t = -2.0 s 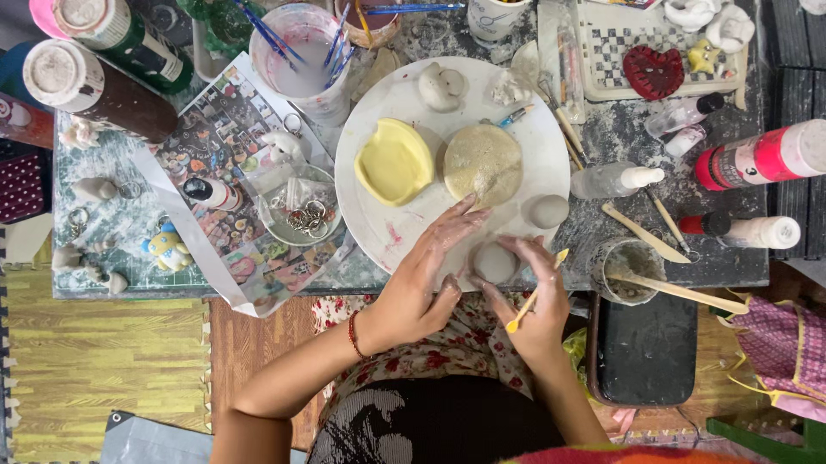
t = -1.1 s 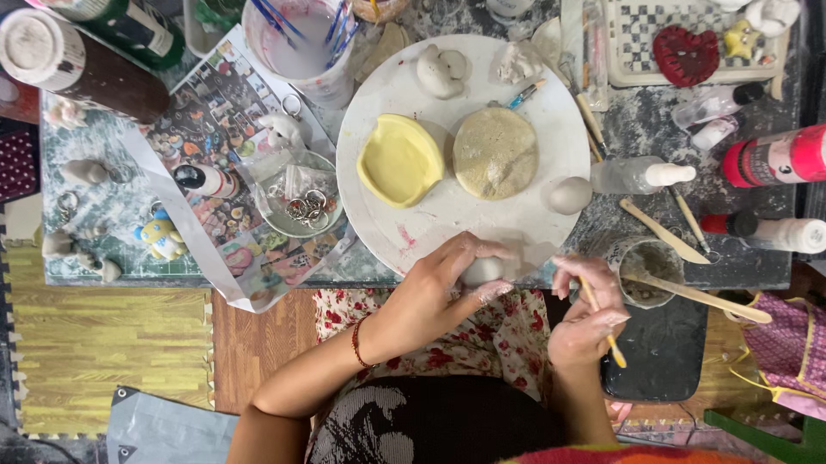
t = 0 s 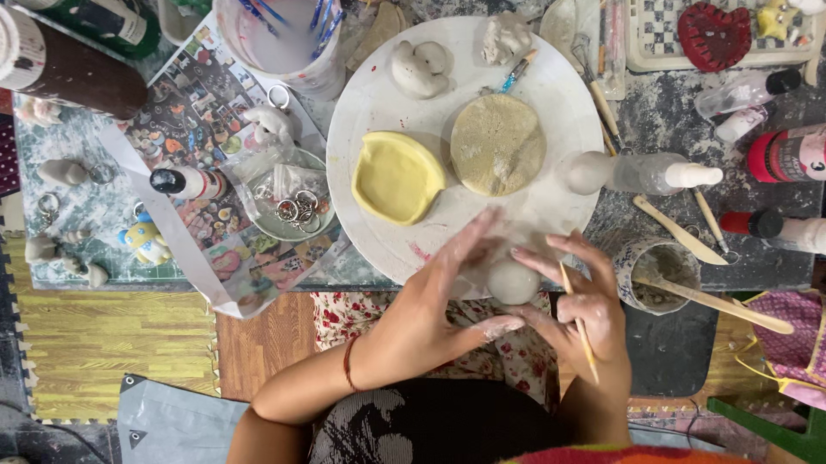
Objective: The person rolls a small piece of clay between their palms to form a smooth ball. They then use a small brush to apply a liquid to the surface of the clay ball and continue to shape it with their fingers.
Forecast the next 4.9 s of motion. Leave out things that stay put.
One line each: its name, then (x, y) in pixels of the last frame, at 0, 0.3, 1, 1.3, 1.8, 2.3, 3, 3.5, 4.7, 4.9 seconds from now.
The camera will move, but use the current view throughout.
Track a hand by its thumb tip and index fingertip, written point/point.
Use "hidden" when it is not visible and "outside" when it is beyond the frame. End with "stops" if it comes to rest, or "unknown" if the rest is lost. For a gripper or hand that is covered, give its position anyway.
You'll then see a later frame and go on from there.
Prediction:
yellow sculpting tool: (578, 322) (567, 299) (589, 267) (580, 260) (583, 257) (579, 257) (586, 251) (599, 273) (566, 334) (566, 334)
left hand: (509, 328)/(488, 223) (501, 311)/(504, 251) (501, 310)/(500, 237) (502, 308)/(479, 264) (501, 307)/(475, 273) (502, 309)/(477, 271) (501, 308)/(479, 270) (508, 311)/(470, 276) (505, 301)/(477, 266) (506, 300)/(476, 267)
right hand: (506, 312)/(553, 309) (521, 298)/(544, 279) (553, 264)/(560, 259) (554, 264)/(561, 258) (564, 262)/(554, 260) (558, 262)/(550, 261) (563, 250)/(556, 252) (571, 270)/(575, 262) (541, 323)/(552, 309) (540, 322)/(551, 308)

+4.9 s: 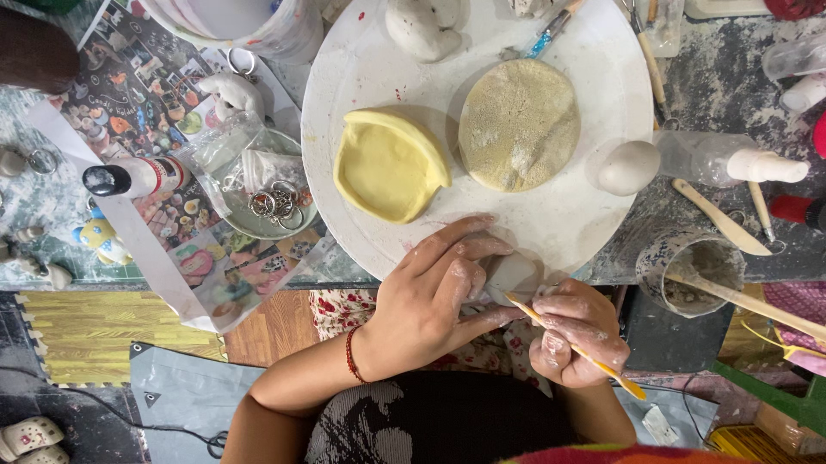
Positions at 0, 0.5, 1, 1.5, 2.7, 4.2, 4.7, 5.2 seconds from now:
yellow sculpting tool: (576, 347) (597, 345) (575, 362) (566, 359) (591, 343) (611, 317) (550, 356) (550, 341)
left hand: (508, 310)/(475, 276) (503, 317)/(471, 291) (508, 307)/(468, 286) (506, 303)/(483, 267) (508, 304)/(486, 263) (510, 303)/(476, 270) (499, 299)/(469, 265) (493, 295)/(475, 260)
right hand: (546, 333)/(559, 315) (574, 339)/(599, 327) (545, 334)/(558, 333) (547, 343)/(562, 334) (583, 338)/(601, 330) (600, 309)/(619, 302) (532, 337)/(543, 335) (528, 322)/(541, 323)

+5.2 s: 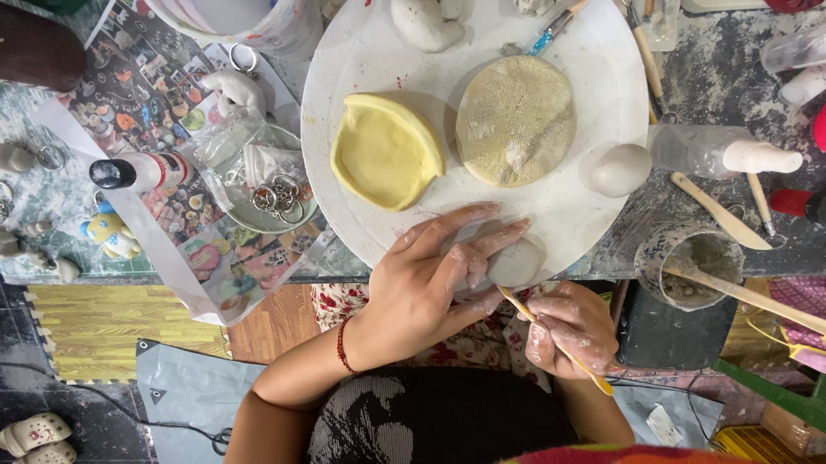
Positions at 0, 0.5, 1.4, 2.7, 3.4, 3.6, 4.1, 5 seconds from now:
yellow sculpting tool: (554, 339) (553, 340) (592, 332) (563, 346) (559, 353) (567, 335) (558, 318) (560, 329)
left hand: (497, 291)/(479, 257) (498, 294)/(476, 262) (507, 293)/(473, 271) (511, 293)/(468, 269) (507, 290)/(469, 272) (506, 294)/(467, 276) (511, 293)/(471, 275) (511, 296)/(464, 282)
right hand: (532, 319)/(544, 321) (535, 320)/(548, 321) (572, 319)/(595, 318) (548, 320)/(560, 322) (545, 328)/(558, 332) (553, 315)/(572, 327) (538, 295)/(562, 303) (548, 316)/(558, 309)

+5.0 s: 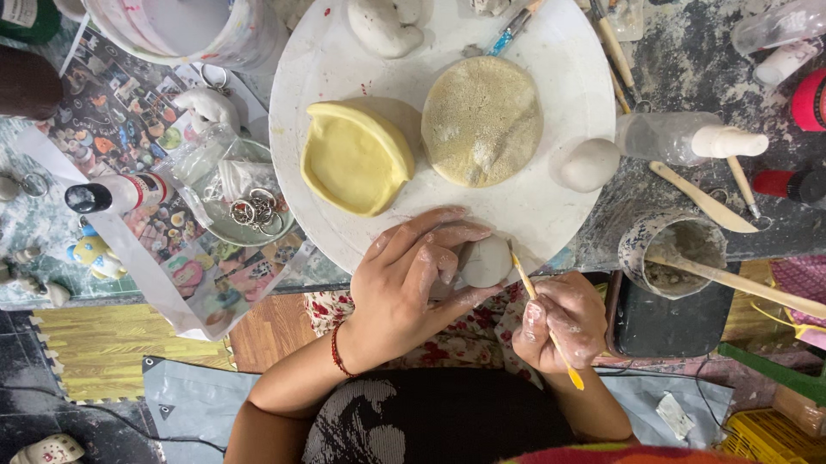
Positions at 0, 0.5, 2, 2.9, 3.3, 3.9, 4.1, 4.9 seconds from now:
grey clay ball: (484, 262) (484, 262) (469, 258) (463, 265) (468, 266) stops
yellow sculpting tool: (546, 318) (534, 309) (563, 294) (536, 323) (531, 311) (518, 317) (532, 325) (529, 324)
left hand: (493, 288)/(442, 276) (491, 286)/(446, 271) (479, 291)/(462, 220) (487, 296)/(466, 232) (472, 294)/(465, 248) (470, 297)/(464, 253) (470, 295)/(463, 252) (469, 293)/(473, 244)
right hand: (533, 306)/(544, 299) (517, 288)/(528, 289) (545, 284)/(565, 284) (524, 308)/(527, 307) (515, 297)/(534, 296) (500, 292)/(520, 300) (516, 303)/(523, 308) (519, 305)/(533, 308)

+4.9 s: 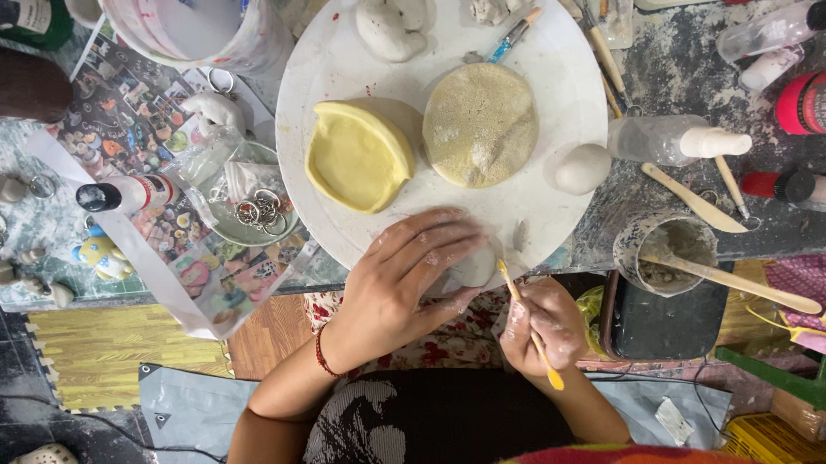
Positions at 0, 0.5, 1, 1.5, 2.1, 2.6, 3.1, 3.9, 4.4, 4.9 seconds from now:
grey clay ball: (471, 264) (472, 264) (470, 264) (468, 260) (469, 255) (464, 253) (470, 254) (471, 249) stops
yellow sculpting tool: (529, 322) (517, 312) (510, 312) (560, 294) (576, 260) (596, 284) (569, 279) (535, 316) (532, 317) (563, 304)
left hand: (469, 291)/(474, 242) (474, 294)/(471, 245) (471, 293)/(473, 247) (477, 293)/(466, 221) (465, 285)/(466, 223) (474, 284)/(457, 217) (476, 284)/(459, 212) (470, 281)/(471, 232) stops
right hand: (519, 303)/(533, 306) (501, 284)/(518, 293) (496, 285)/(512, 291) (550, 285)/(562, 286) (570, 254)/(575, 260) (590, 274)/(595, 277) (546, 271)/(564, 267) (520, 298)/(530, 301) (514, 294)/(533, 309) (543, 295)/(567, 295)

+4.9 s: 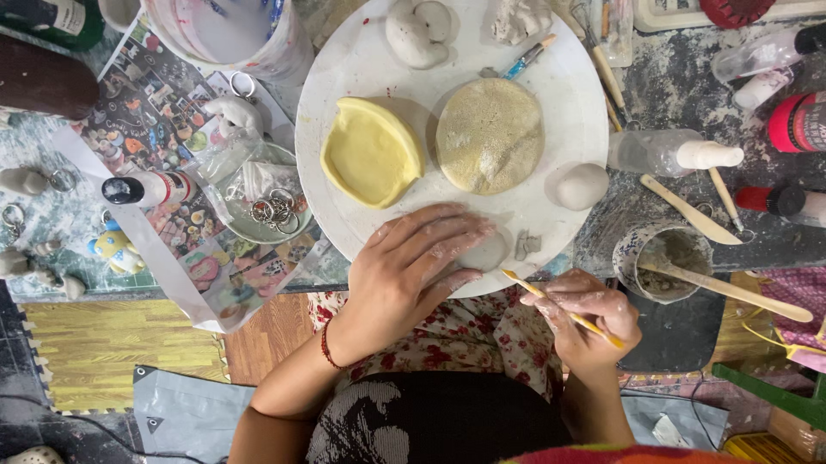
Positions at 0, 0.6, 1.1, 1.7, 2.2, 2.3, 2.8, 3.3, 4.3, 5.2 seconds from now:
yellow sculpting tool: (563, 308) (544, 302) (558, 322) (547, 310) (545, 307) (543, 306) (557, 301) (539, 321) (530, 308) (576, 260)
left hand: (476, 279)/(481, 232) (466, 276)/(489, 239) (461, 278)/(488, 238) (459, 276)/(488, 237) (460, 277)/(488, 238) (460, 277)/(488, 238) (454, 275)/(486, 232) (478, 286)/(476, 232) (475, 284)/(478, 229) (462, 274)/(475, 223)
right hand: (544, 299)/(567, 300) (521, 290)/(540, 293) (540, 307)/(552, 308) (527, 298)/(547, 298) (524, 295)/(546, 296) (519, 291)/(541, 293) (543, 296)/(558, 299) (525, 307)/(538, 309) (513, 292)/(538, 296) (567, 253)/(576, 260)

